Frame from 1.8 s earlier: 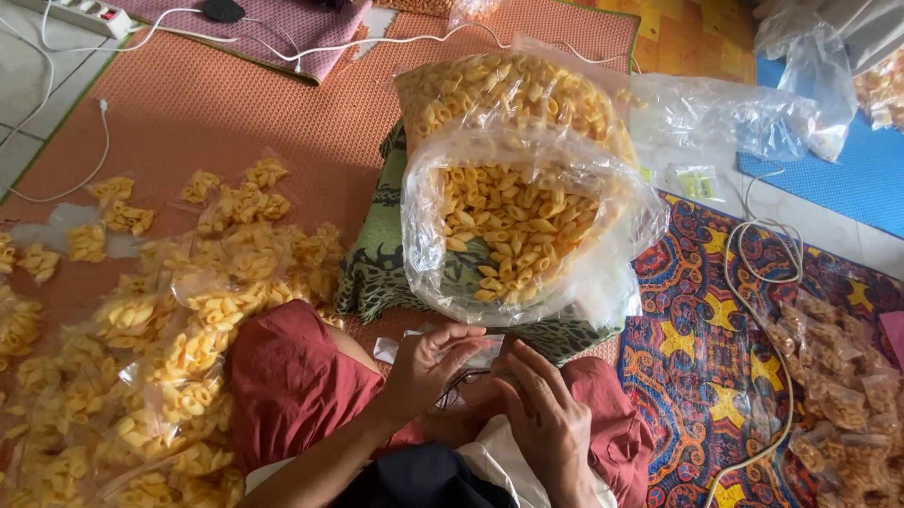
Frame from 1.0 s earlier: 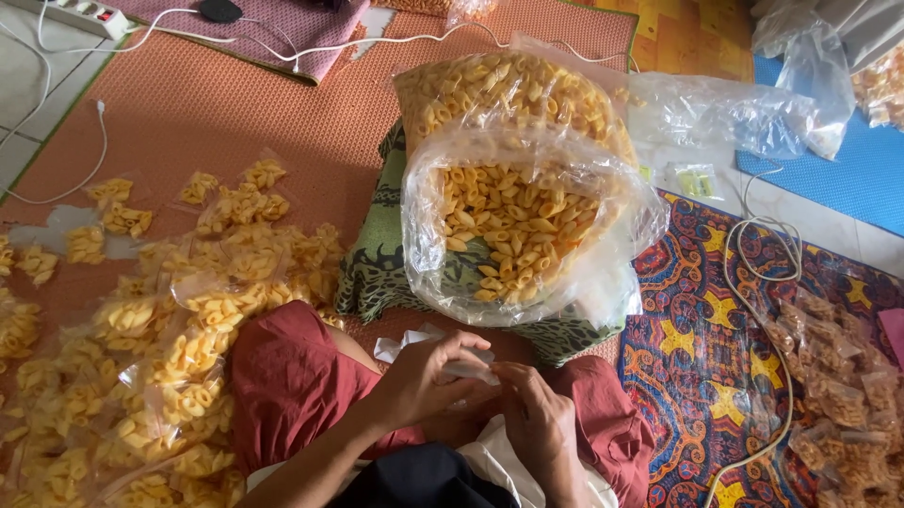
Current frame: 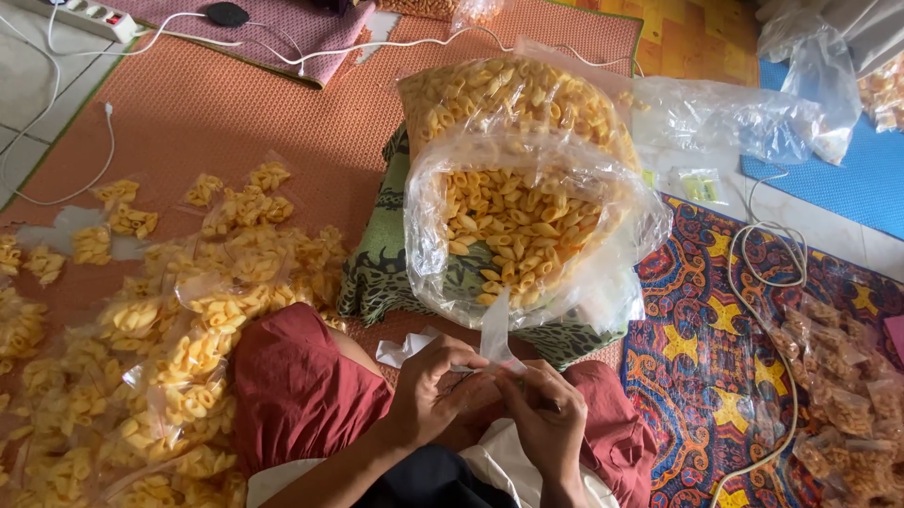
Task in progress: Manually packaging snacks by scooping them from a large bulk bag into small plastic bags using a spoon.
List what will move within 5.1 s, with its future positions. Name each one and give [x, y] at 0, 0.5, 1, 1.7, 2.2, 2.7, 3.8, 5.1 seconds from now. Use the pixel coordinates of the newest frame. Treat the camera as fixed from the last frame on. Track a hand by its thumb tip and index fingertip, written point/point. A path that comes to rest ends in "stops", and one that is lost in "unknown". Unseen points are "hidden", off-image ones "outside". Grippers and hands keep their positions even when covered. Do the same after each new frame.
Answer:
small clear plastic bag: [496, 336] [527, 330] [527, 326] [516, 314] [526, 316] [504, 299] [480, 264] [479, 273]
metal spoon: hidden hidden [505, 408] hidden hidden hidden [593, 304] [553, 278]
left hand: [491, 382]/[486, 365] [494, 365]/[492, 351] [489, 358]/[497, 337] [501, 355]/[507, 339] [515, 344]/[514, 338] [487, 300]/[493, 283] [507, 283]/[495, 249] [502, 292]/[490, 259]
right hand: [500, 383]/[501, 376] [498, 375]/[496, 355] [502, 369]/[505, 357] [499, 362]/[507, 340] [534, 349]/[527, 339] [525, 324]/[520, 307] [711, 291]/[655, 272] [674, 300]/[621, 302]

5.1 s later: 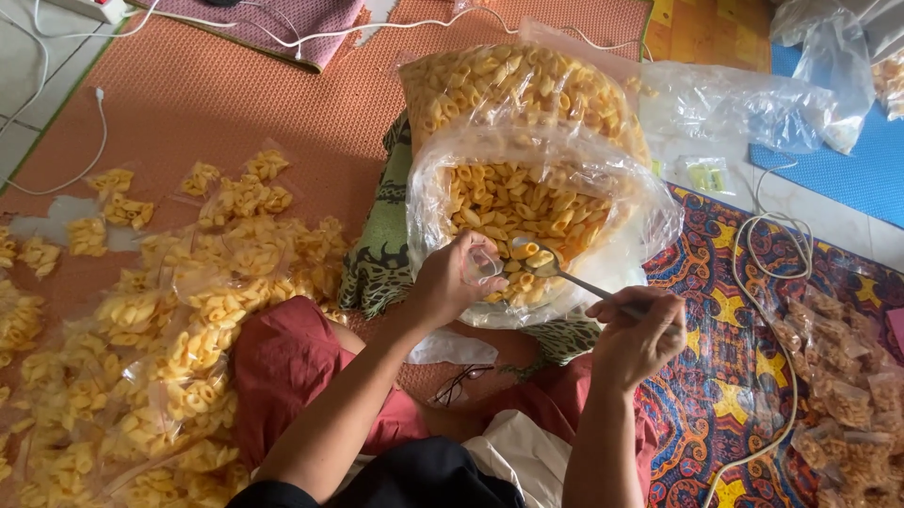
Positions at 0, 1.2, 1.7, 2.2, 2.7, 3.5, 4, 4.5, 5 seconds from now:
small clear plastic bag: [482, 265] [440, 263] [450, 266] [488, 256] [466, 265] [446, 259] [467, 267] [434, 297] [439, 309]
metal spoon: [559, 272] [521, 297] [537, 278] [541, 273] [545, 289] [513, 306] [559, 260] [536, 290] [505, 300]
left hand: [505, 285]/[493, 251] [474, 271]/[458, 243] [483, 275]/[468, 244] [515, 274]/[499, 238] [492, 285]/[486, 243] [479, 275]/[469, 236] [494, 293]/[483, 245] [459, 321]/[454, 278] [466, 324]/[462, 293]
right hand: [683, 299]/[628, 299] [573, 291]/[543, 287] [620, 299]/[584, 293] [616, 323]/[581, 305] [588, 319]/[570, 305] [567, 300]/[544, 294] [677, 297]/[649, 282] [591, 284]/[575, 269] [563, 278]/[542, 274]

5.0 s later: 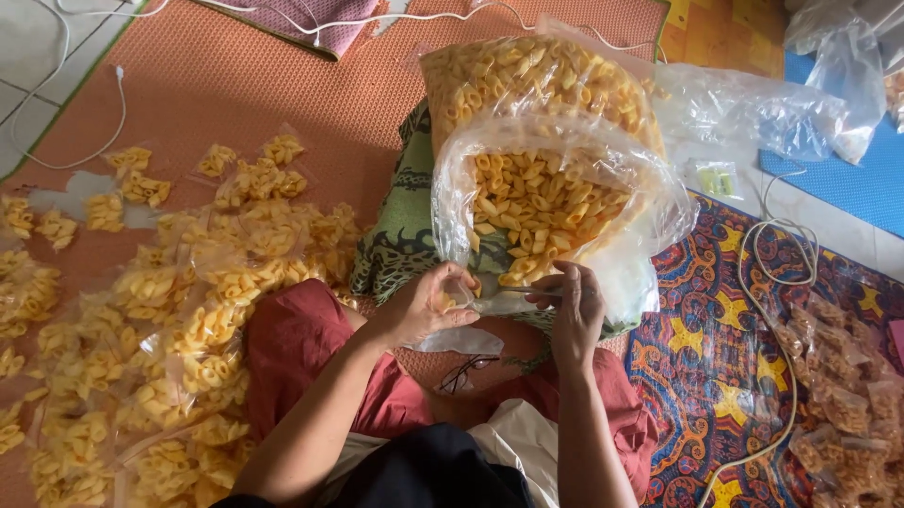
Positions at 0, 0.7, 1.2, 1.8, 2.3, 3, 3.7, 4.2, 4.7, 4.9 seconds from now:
small clear plastic bag: [453, 296] [456, 297] [475, 280] [466, 250] [462, 254] [516, 230] [459, 213] [479, 219] [506, 213] [508, 211]
metal spoon: [520, 289] [553, 270] [525, 284] [539, 275] [538, 262] [579, 243] [523, 250] [566, 236] [578, 222] [583, 216]
left hand: [480, 311]/[477, 281] [482, 321]/[475, 277] [499, 305]/[483, 259] [504, 256]/[483, 226] [504, 270]/[486, 224] [545, 254]/[529, 209] [495, 223]/[475, 187] [511, 240]/[494, 193] [531, 231]/[516, 185] [530, 234]/[518, 190]
right hand: [579, 270]/[557, 265] [669, 291]/[642, 277] [575, 323]/[563, 311] [605, 277]/[581, 270] [607, 268]/[583, 262] [637, 276]/[610, 267] [575, 246]/[551, 245] [658, 257]/[633, 244] [668, 229]/[634, 223] [649, 239]/[623, 229]

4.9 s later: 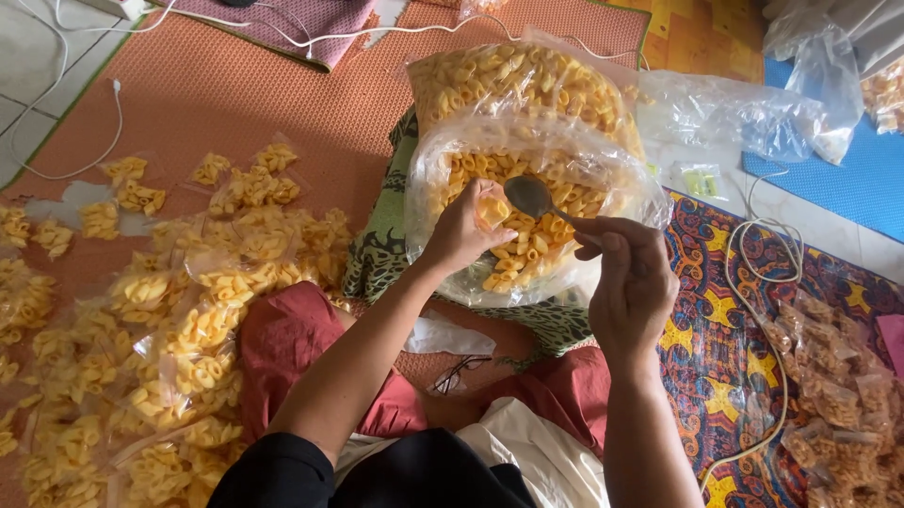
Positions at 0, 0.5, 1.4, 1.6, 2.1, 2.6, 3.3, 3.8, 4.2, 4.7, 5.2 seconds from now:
small clear plastic bag: [492, 212] [492, 216] [456, 212] [448, 212] [469, 215] [489, 215] [492, 254] [506, 276] [499, 270] [485, 254] [483, 255]
metal spoon: [554, 210] [541, 212] [512, 250] [507, 252] [551, 218] [552, 213] [527, 319] [512, 379] [511, 378] [497, 350] [489, 347]
left hand: [513, 234]/[500, 191] [512, 240]/[502, 196] [479, 219]/[461, 184] [477, 219]/[458, 185] [492, 235]/[473, 192] [512, 235]/[495, 192] [510, 259]/[492, 222] [515, 295]/[510, 245] [505, 273]/[504, 248] [488, 242]/[492, 232] [483, 240]/[489, 232]
right hand: [616, 230]/[593, 221] [590, 260]/[582, 237] [573, 246]/[564, 234] [547, 245]/[535, 238] [645, 235]/[627, 223] [598, 261]/[586, 245] [575, 312]/[577, 289] [540, 281]/[537, 283] [510, 275]/[514, 274] [498, 247]/[502, 232] [496, 240]/[498, 238]

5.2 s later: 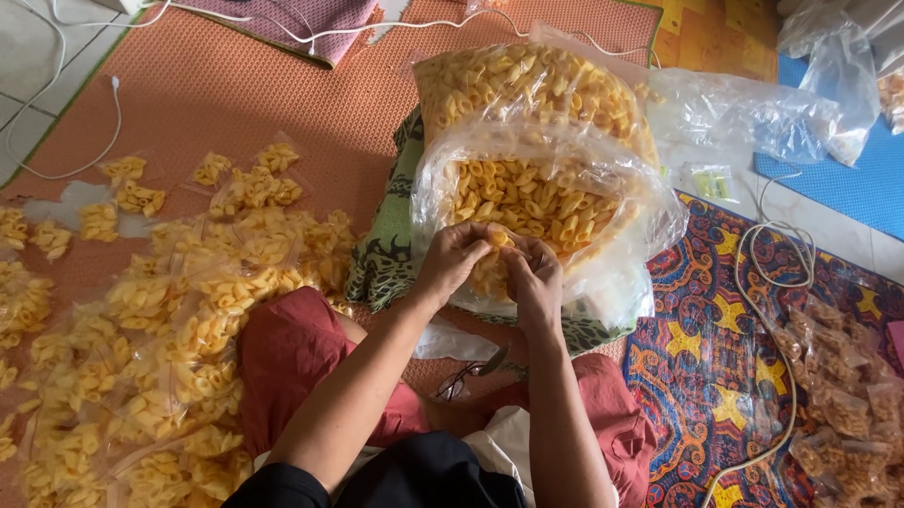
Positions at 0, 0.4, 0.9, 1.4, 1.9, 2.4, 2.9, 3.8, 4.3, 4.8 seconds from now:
small clear plastic bag: [492, 262] [489, 262] [488, 262] [491, 263] [494, 280] [491, 302] [494, 310] [230, 356] [147, 429] [144, 427]
metal spoon: [497, 358] [498, 354] [497, 352] [500, 352] [536, 374] [542, 393] [542, 398] [593, 399] [533, 380] [527, 376]
left hand: [491, 248]/[498, 239] [499, 247]/[498, 239] [497, 245]/[490, 239] [493, 243]/[490, 233] [485, 266]/[487, 262] [490, 289]/[495, 284] [498, 303]/[494, 296] [216, 330]/[234, 324] [155, 395]/[150, 397] [154, 384]/[132, 388]
right hand: [506, 248]/[507, 246] [509, 242]/[509, 251] [509, 238]/[511, 253] [512, 240]/[512, 252] [528, 282]/[531, 280] [514, 303]/[523, 296] [514, 308]/[521, 313] [497, 360]/[489, 349] [463, 358]/[466, 340] [460, 362]/[448, 335]

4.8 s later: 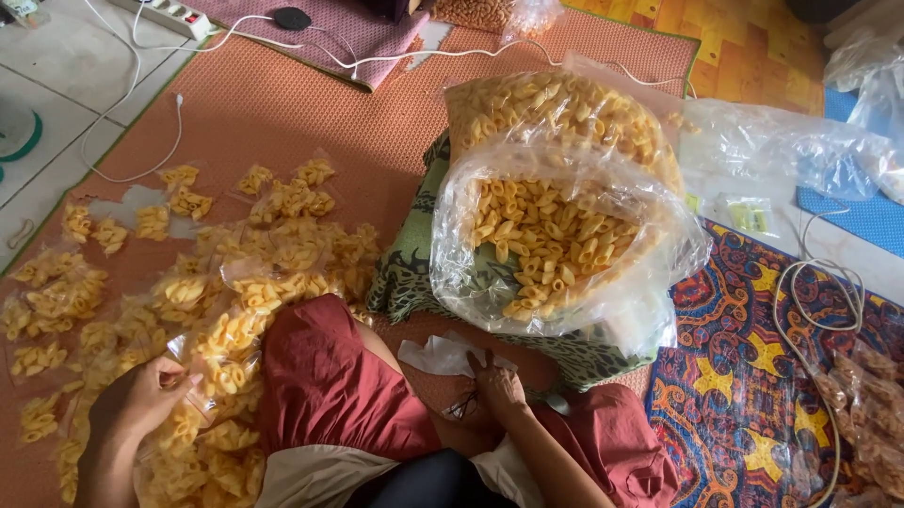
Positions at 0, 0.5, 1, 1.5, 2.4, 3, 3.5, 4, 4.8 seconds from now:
metal spoon: [551, 401] [550, 401] [551, 396] hidden hidden hidden [538, 420] [549, 394] hidden
small clear plastic bag: hidden hidden hidden hidden [632, 345] [522, 373] [531, 333] [533, 310] [511, 344]
left hand: [196, 377]/[177, 379] [209, 364]/[195, 361] [280, 347]/[271, 332] [367, 349]/[363, 332] [456, 390]/[455, 377] [529, 410]/[526, 360] [509, 334]/[500, 343] [500, 324]/[498, 298] [517, 351]/[510, 340]
right hand: [483, 381]/[472, 352] [486, 374]/[473, 345] [491, 381]/[485, 364] [624, 345]/[629, 339] [656, 364]/[654, 357] [541, 400]/[540, 387] [563, 359]/[582, 314] [579, 340]/[602, 313] [520, 345]/[531, 332]

